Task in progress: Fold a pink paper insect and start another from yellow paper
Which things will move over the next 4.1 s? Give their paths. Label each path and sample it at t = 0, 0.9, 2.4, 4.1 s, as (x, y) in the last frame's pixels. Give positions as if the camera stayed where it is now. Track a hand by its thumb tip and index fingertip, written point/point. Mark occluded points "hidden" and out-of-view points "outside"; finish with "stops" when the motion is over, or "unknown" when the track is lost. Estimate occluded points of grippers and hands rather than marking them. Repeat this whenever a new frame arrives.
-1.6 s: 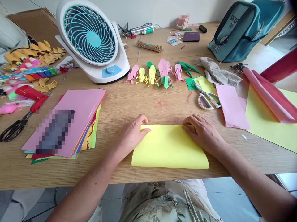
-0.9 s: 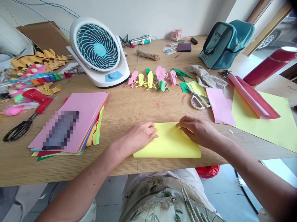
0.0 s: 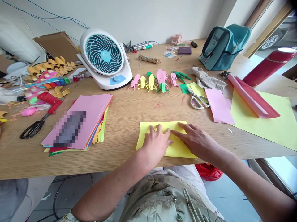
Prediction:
left hand: (170, 142)/(168, 131) (162, 139)/(169, 130) unknown
right hand: (183, 137)/(172, 130) (184, 136)/(175, 130) (177, 142)/(171, 138) (158, 173)/(157, 151)

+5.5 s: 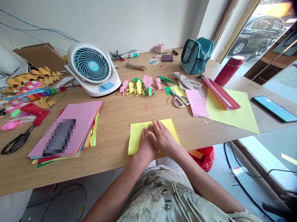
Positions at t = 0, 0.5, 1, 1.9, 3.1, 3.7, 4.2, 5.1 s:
right hand: (149, 132)/(153, 121) (138, 135)/(140, 120) (144, 131)/(145, 121) (147, 133)/(147, 122) (160, 130)/(157, 122) (160, 131)/(157, 122) (160, 131)/(157, 122) (167, 131)/(172, 119)

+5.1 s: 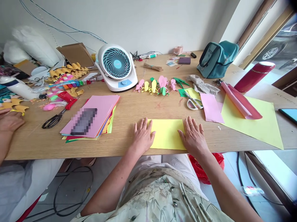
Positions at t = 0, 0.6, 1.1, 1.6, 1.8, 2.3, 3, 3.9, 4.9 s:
folded yellow paper sheet: (167, 134) (164, 132) (161, 135) (171, 122) (182, 121) (177, 126) (159, 114) (155, 115) (153, 122)
left hand: (155, 131)/(152, 121) (152, 130)/(149, 120) (136, 122)/(142, 118) (126, 119)/(144, 121) (130, 121)/(149, 123) (147, 124)/(154, 119) (146, 106)/(143, 109) (140, 108)/(140, 103) (138, 109)/(139, 106)
right hand: (177, 130)/(183, 119) (174, 146)/(177, 129) (183, 155)/(175, 147) (194, 120)/(190, 123) (189, 117)/(186, 119) (185, 114)/(184, 118) (179, 106)/(178, 104) (176, 111)/(175, 105) (180, 109)/(177, 107)

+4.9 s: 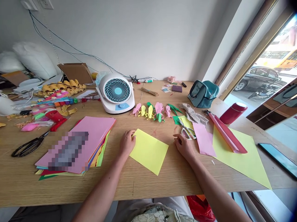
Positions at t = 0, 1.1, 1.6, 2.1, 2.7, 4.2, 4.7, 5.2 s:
folded yellow paper sheet: (149, 151) (152, 154) stops
white-handled scissors: (185, 129) (185, 129) (185, 129) (185, 129) (185, 129) (194, 122) (209, 123) (190, 128)
cut pink paper strip: (204, 139) (204, 139) (204, 139) (204, 139) (204, 139) (190, 135) (194, 141) (194, 141)
left hand: (134, 136)/(136, 133) (138, 138)/(139, 134) (145, 144)/(142, 136) (146, 147)/(144, 137) (143, 146)/(143, 134) (142, 144)/(139, 133) (143, 145)/(140, 134) (146, 145)/(141, 133)
right hand: (176, 139)/(173, 136) (174, 142)/(173, 140) (177, 143)/(176, 141) (175, 142)/(175, 141) (175, 139)/(173, 139) (192, 125)/(190, 124) (206, 125)/(203, 124) unknown

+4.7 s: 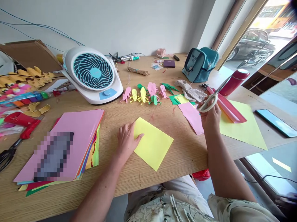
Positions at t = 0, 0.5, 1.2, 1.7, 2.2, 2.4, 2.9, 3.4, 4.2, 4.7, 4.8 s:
folded yellow paper sheet: (151, 142) (153, 143) (151, 144) (152, 142) (152, 143) (155, 147) (162, 153) (156, 150) (150, 145) (144, 141) (142, 139)
white-handled scissors: (213, 97) (192, 106) (167, 117) (169, 115) (171, 117) (168, 121) (168, 118) (165, 119) stops
left hand: (142, 133)/(135, 123) (145, 133)/(137, 121) (146, 125)/(143, 119) (146, 124)/(146, 122) (149, 121)/(149, 122) (151, 122)/(152, 124) (159, 125)/(160, 126) (155, 123)/(155, 124) (148, 122)/(149, 123) (139, 114)/(136, 116) (139, 112)/(135, 114)

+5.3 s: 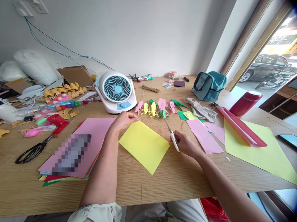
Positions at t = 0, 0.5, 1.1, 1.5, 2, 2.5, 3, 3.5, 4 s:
folded yellow paper sheet: (144, 146) (147, 141) (164, 166) (167, 156) (175, 136) (178, 131) (175, 126) (141, 126) (131, 122)
white-handled scissors: (172, 134) (179, 128) (173, 133) (180, 128) (198, 121) (206, 120) (198, 119) (167, 133) (163, 140)
left hand: (141, 119)/(138, 122) (140, 118)/(135, 120) (164, 132)/(159, 134) (159, 119)/(163, 126) (166, 133)/(169, 131) (175, 135)/(175, 130) (171, 133)/(172, 131) (141, 133)/(140, 127) (133, 127)/(132, 122)
right hand: (171, 144)/(172, 142) (175, 138)/(175, 135) (168, 143)/(171, 141) (172, 137)/(175, 135) (188, 126)/(189, 127) (195, 123)/(195, 123) (187, 127)/(189, 125) (159, 141)/(162, 139) (160, 144)/(161, 149)

